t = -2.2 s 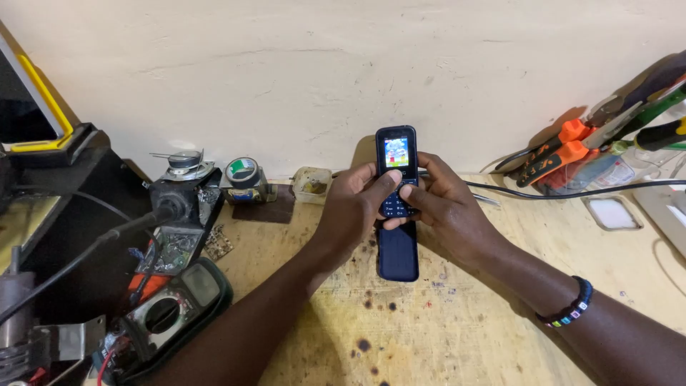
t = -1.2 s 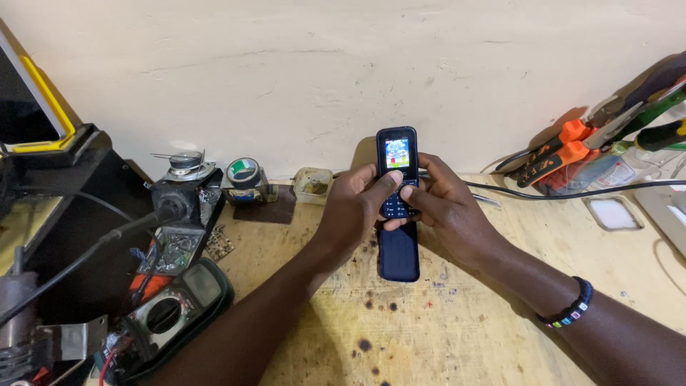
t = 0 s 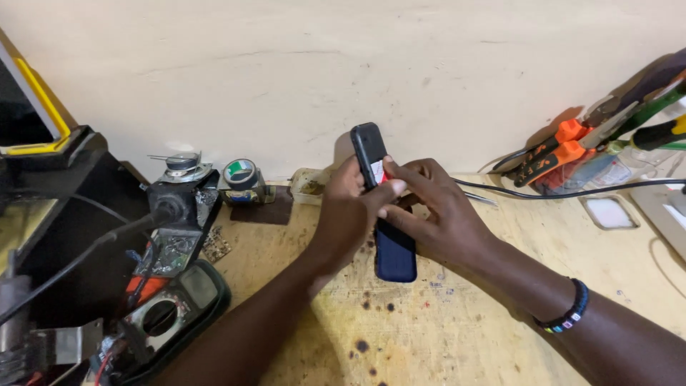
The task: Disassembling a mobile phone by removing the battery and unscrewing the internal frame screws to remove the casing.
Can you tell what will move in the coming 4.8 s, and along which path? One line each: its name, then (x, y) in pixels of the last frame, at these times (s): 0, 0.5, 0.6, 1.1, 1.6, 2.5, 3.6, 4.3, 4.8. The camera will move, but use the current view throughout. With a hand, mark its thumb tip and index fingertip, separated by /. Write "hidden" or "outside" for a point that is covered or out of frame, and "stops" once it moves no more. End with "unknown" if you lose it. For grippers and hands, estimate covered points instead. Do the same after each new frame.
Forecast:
black keypad mobile phone: (372, 161) (386, 168) (387, 169) (397, 181) (392, 176) (388, 172) (397, 191) (397, 197) (392, 191)
red and white phone battery: (381, 174) (391, 187) (393, 186) (397, 201) (398, 200) (459, 238) stops
left hand: (399, 182)/(387, 161) (396, 185)/(402, 158) (395, 195)/(404, 159) (391, 180)/(409, 168) (384, 172)/(402, 157) (384, 153)/(394, 140) (396, 175)/(400, 177) (395, 179)/(398, 183) (384, 172)/(388, 175)
right hand: (387, 209)/(393, 166) (397, 202)/(397, 166) (399, 201)/(396, 166) (403, 212)/(402, 180) (396, 207)/(407, 187) (438, 194)/(431, 196) (397, 197)/(400, 196) (395, 199)/(399, 199) (396, 195)/(397, 188)

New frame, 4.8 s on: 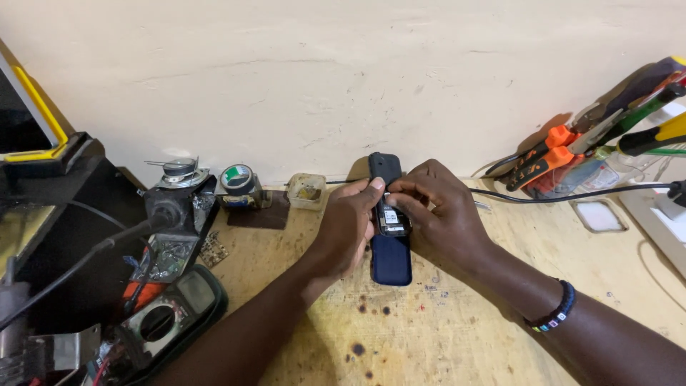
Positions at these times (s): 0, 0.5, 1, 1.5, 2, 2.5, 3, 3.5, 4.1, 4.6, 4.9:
black keypad mobile phone: (388, 194) (388, 195) (388, 190) (376, 188) (377, 191) (373, 195) (365, 193) (364, 196) (360, 192) (380, 199) (375, 206)
green and black screwdriver: (625, 121) (625, 121) (625, 121) (625, 121) (625, 121) (607, 105) (584, 85) (451, 196) (427, 202) (455, 140) (482, 153)
left hand: (380, 176)/(385, 178) (392, 171)/(376, 176) (387, 173)/(382, 172) (382, 173)/(390, 181) (392, 179)/(390, 184) (390, 180)/(385, 182) (382, 180)/(380, 182) (378, 191)/(379, 191) (377, 174)/(376, 176) (356, 154)/(406, 175) (358, 161)/(403, 161)
right hand: (392, 199)/(393, 191) (390, 199)/(389, 191) (415, 194)/(413, 192) (450, 215)/(440, 213) (518, 134)/(504, 134) (647, 105)/(661, 84) (645, 53)/outside (440, 158)/(429, 150) (402, 189)/(406, 172) (427, 159)/(456, 99) (444, 148)/(509, 133)

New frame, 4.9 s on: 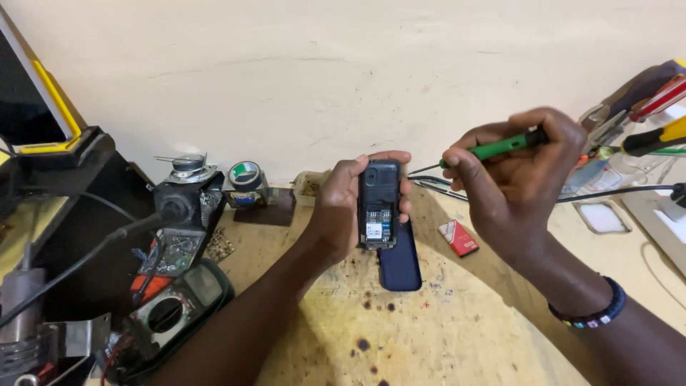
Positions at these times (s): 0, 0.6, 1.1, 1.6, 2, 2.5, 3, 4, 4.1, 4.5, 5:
black keypad mobile phone: (379, 204) (380, 206) (369, 212) (362, 239) (356, 227) stops
dark blue phone back cover: (400, 256) (400, 256) (400, 256) (397, 252) (392, 234) stops
green and black screwdriver: (488, 151) (477, 165) (448, 174) (428, 191) (419, 185) (427, 178) (430, 174) stops
left hand: (364, 159)/(408, 160) (367, 158)/(411, 165) (370, 161)/(402, 180) (377, 191)/(394, 220) (367, 182)/(385, 207) (368, 175)/(388, 197) (371, 177)/(388, 200) (368, 176)/(389, 196) stops
right hand: (450, 145)/(515, 131) (449, 164)/(506, 154) (423, 179)/(459, 169) (415, 170)/(419, 169) (414, 176)/(413, 162) (420, 160)/(423, 145) (424, 173)/(423, 138) (428, 178)/(427, 146) (418, 175)/(429, 146) (419, 170)/(429, 146) (424, 166)/(427, 153)

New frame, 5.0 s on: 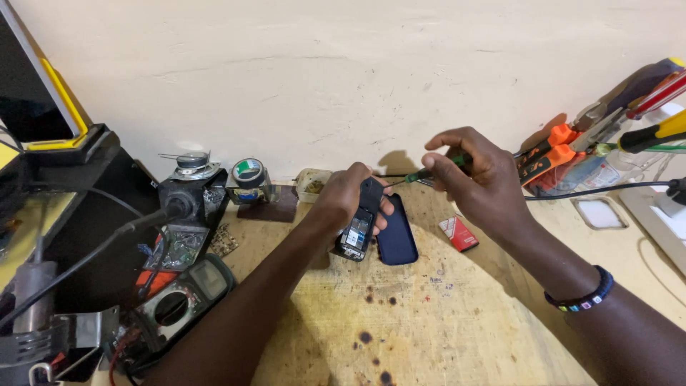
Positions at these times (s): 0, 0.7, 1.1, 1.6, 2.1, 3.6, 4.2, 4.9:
right hand: (426, 162)/(429, 150) (423, 168)/(436, 146) (428, 172)/(435, 150) (430, 170)/(439, 149) stops

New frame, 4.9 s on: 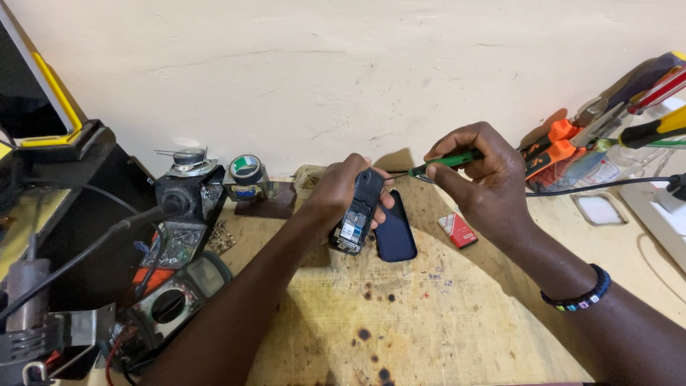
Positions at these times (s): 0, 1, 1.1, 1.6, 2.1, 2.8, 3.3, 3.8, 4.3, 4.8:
black keypad mobile phone: (358, 211) (358, 211) (358, 211) (357, 210) (355, 211) (357, 209) (369, 192) (363, 209) (362, 212) (365, 217)
green and black screwdriver: (441, 163) (441, 163) (443, 162) (436, 161) (434, 162) (442, 159) (457, 161) (450, 163) (423, 180) (427, 173)
left hand: (370, 160)/(390, 180) (369, 160)/(391, 179) (370, 161)/(393, 179) (366, 159)/(389, 177) (365, 160)/(387, 177) (367, 159)/(389, 175) (398, 187)/(388, 177) (393, 189)/(397, 173) (390, 187)/(395, 182) (392, 194)/(394, 190)
right hand: (430, 167)/(441, 149) (431, 166)/(442, 149) (430, 165)/(443, 149) (424, 168)/(434, 145) (423, 166)/(431, 144) (427, 169)/(441, 150) (441, 167)/(457, 155) (436, 165)/(460, 162) (416, 186)/(418, 185) (414, 177)/(406, 150)

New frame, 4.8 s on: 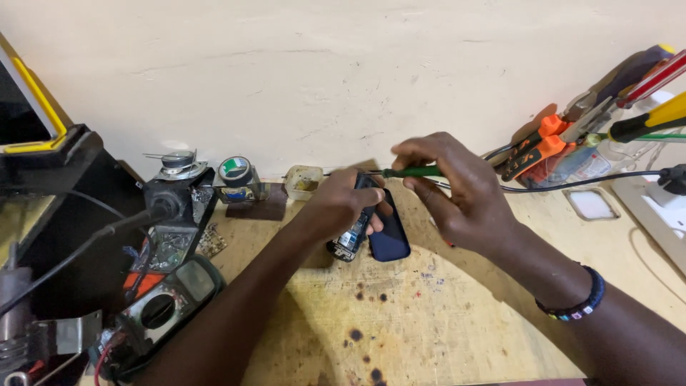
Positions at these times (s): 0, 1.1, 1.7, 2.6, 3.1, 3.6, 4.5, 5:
black keypad mobile phone: (356, 217) (349, 211) (350, 211) (349, 211) (350, 211) (365, 193) (371, 201) (371, 201)
green and black screwdriver: (414, 172) (414, 160) (417, 157) (426, 157) (433, 160) (440, 160) (446, 166) (444, 166)
left hand: (382, 193)/(384, 189) (374, 185)/(378, 182) (376, 188)/(375, 182) (373, 189)/(375, 182) (375, 194)/(381, 191) (375, 203)/(375, 182) stops
right hand: (401, 176)/(392, 149) (417, 165)/(409, 140) (412, 166)/(418, 144) (413, 167)/(425, 148) (418, 170)/(433, 152) (423, 169)/(441, 155) (426, 173)/(450, 160) (426, 175)/(449, 161)

